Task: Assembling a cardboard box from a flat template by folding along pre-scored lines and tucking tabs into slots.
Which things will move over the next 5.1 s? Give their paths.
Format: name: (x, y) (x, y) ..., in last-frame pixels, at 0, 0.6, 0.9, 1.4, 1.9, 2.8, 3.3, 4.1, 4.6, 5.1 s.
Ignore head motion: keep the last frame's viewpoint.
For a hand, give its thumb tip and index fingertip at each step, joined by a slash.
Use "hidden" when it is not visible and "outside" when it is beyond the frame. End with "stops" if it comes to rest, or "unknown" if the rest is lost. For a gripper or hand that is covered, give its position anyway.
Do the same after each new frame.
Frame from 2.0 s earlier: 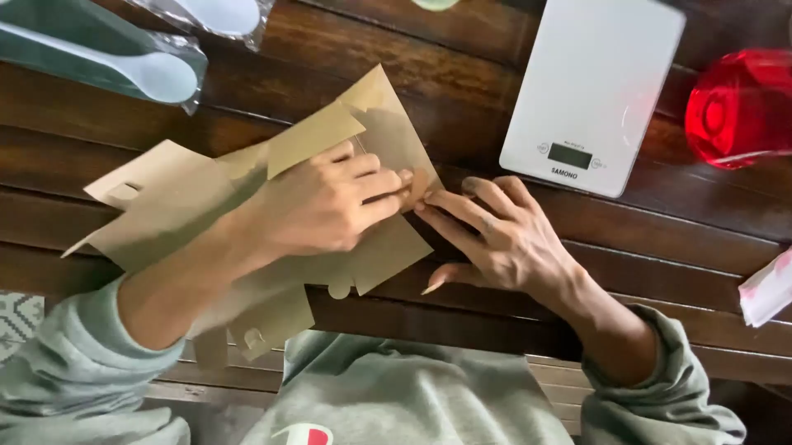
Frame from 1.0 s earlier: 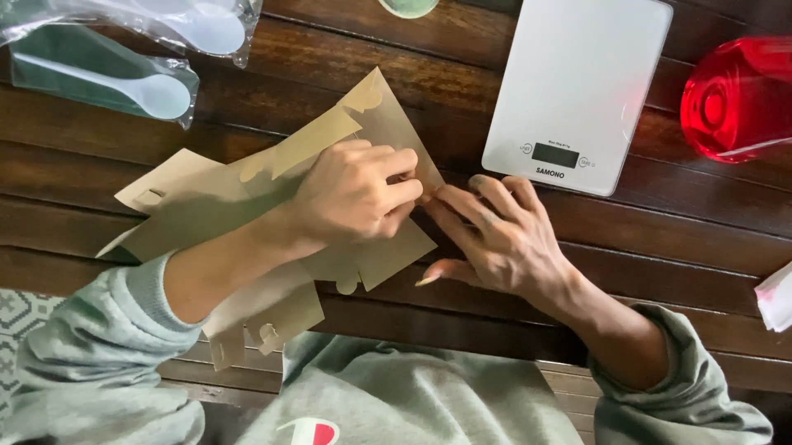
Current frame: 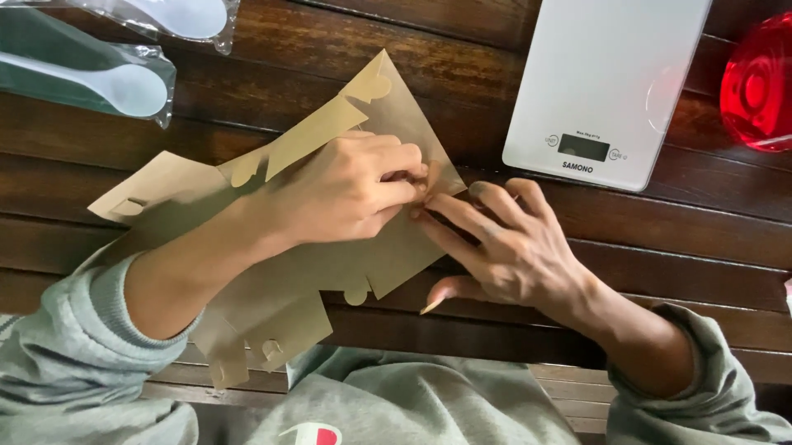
left hand: (404, 178)/(414, 197) (394, 193)/(399, 202) (393, 228)/(407, 204) (401, 212)/(421, 189) (408, 209)/(424, 187) (407, 207)/(430, 181) (404, 209)/(427, 182) (390, 249)/(427, 189) (394, 239)/(423, 185) (393, 217)/(432, 144)
right hand: (419, 303)/(420, 215) (443, 276)/(457, 192) (428, 261)/(457, 194) (445, 233)/(467, 189) (447, 212)/(465, 190) (444, 299)/(480, 281) (431, 321)/(448, 283) (422, 294)/(425, 261) (411, 290)/(405, 250) (409, 290)/(401, 244)

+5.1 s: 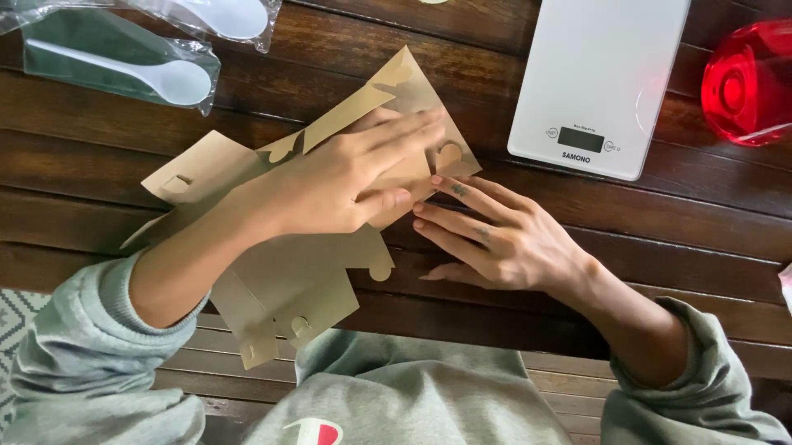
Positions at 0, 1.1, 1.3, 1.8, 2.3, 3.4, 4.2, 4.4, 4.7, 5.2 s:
left hand: (406, 200)/(443, 129) (398, 183)/(437, 163) (400, 183)/(440, 159) (406, 186)/(441, 160) (404, 187)/(444, 163) (417, 196)/(442, 156) (405, 191)/(452, 166) (392, 188)/(441, 161) (412, 199)/(442, 162) (399, 203)/(440, 162)
right hand: (420, 271)/(414, 224) (418, 273)/(415, 208) (417, 279)/(408, 213) (408, 301)/(384, 231) (422, 285)/(419, 204) (420, 312)/(405, 207) (430, 276)/(420, 204) (442, 259)/(434, 196) (413, 303)/(395, 213) (412, 305)/(399, 211)

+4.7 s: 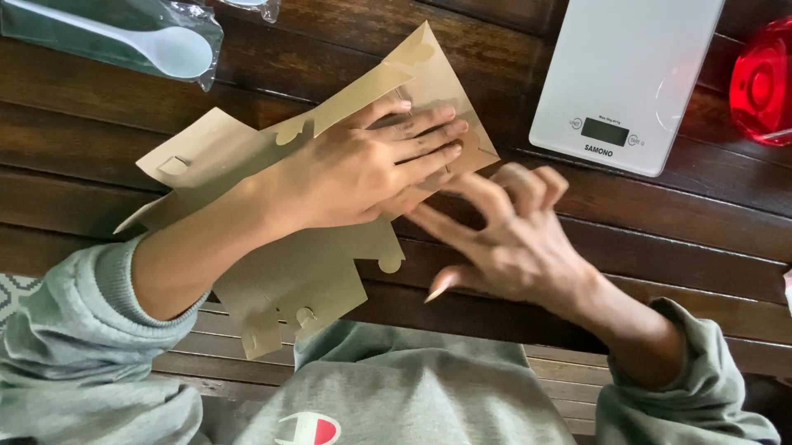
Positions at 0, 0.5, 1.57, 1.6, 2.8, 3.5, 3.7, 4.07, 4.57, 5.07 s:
left hand: (426, 187)/(460, 149) (411, 191)/(458, 149) (405, 195)/(459, 151) (405, 196)/(458, 153) (407, 179)/(460, 149) (422, 175)/(465, 153) (414, 169)/(459, 156) (428, 193)/(468, 149) (394, 164)/(463, 146) (399, 165)/(461, 146)
right hand: (423, 296)/(408, 201) (422, 297)/(412, 200) (411, 308)/(399, 209) (410, 306)/(401, 207) (429, 312)/(405, 222) (451, 265)/(437, 187) (456, 261)/(447, 183) (433, 288)/(415, 207) (441, 269)/(435, 191) (445, 267)/(444, 192)

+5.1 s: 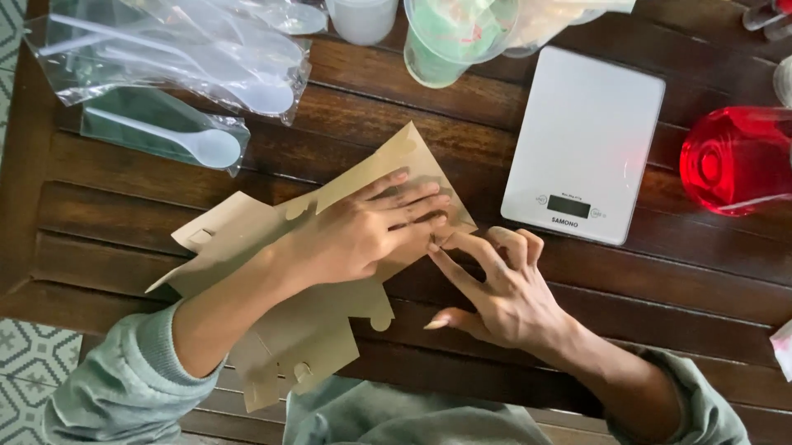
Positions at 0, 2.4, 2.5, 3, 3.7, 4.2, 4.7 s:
brown cardboard box template: (321, 262) (342, 238) (341, 242) (344, 242) (337, 239) stops
right hand: (430, 329)/(430, 260) (435, 290)/(447, 202) (435, 289)/(446, 205) (436, 292)/(453, 202) (426, 322)/(434, 232) (407, 336)/(406, 257) (401, 348)/(398, 263)

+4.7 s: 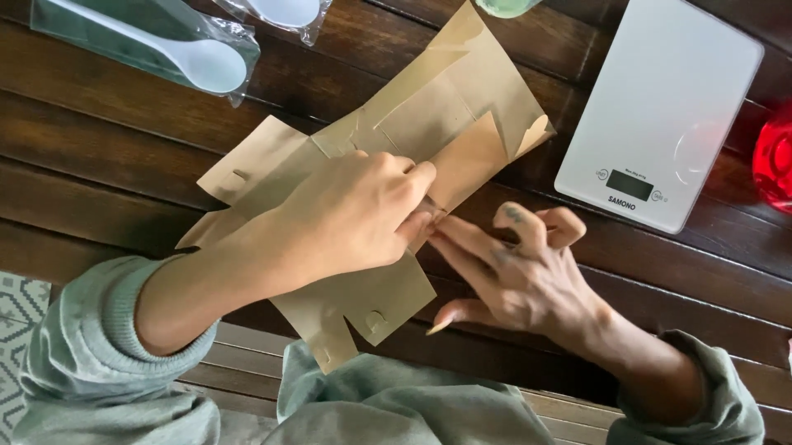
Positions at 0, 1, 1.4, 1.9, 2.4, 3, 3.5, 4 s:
left hand: (420, 209)/(407, 197) (403, 208)/(412, 201) (427, 218)/(389, 216) (429, 222)/(382, 229) (422, 217)/(386, 230) (398, 208)/(408, 212) (399, 204)/(408, 206) (392, 228)/(399, 220)
right hand: (430, 327)/(433, 232) (435, 318)/(437, 226) (438, 313)/(443, 223) (431, 313)/(439, 230) (432, 314)/(435, 225) (439, 318)/(442, 215) (438, 349)/(424, 246) (439, 336)/(436, 234)

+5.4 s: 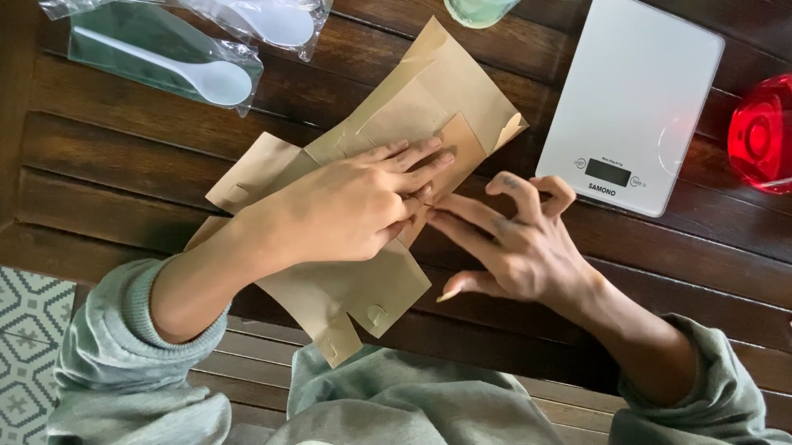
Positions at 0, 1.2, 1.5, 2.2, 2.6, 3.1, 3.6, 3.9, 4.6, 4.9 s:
brown cardboard box template: (358, 198) (358, 196) (356, 195) (357, 195) (362, 196) (364, 215) (373, 199) (378, 186) stops
left hand: (406, 217)/(435, 204) (395, 214)/(396, 221) (406, 216)/(410, 214) (401, 215)/(407, 211) (415, 312)/(415, 254) (401, 310)/(404, 289) (364, 245)/(397, 228) (389, 268)/(418, 203) (355, 255)/(407, 194) (349, 247)/(425, 195)
right hand: (437, 297)/(433, 214) (437, 310)/(423, 230) (437, 297)/(429, 214) (432, 293)/(427, 214) (443, 293)/(433, 215) (457, 298)/(445, 216) (437, 322)/(426, 267) (441, 305)/(433, 245) (426, 305)/(429, 233) (423, 309)/(428, 235)

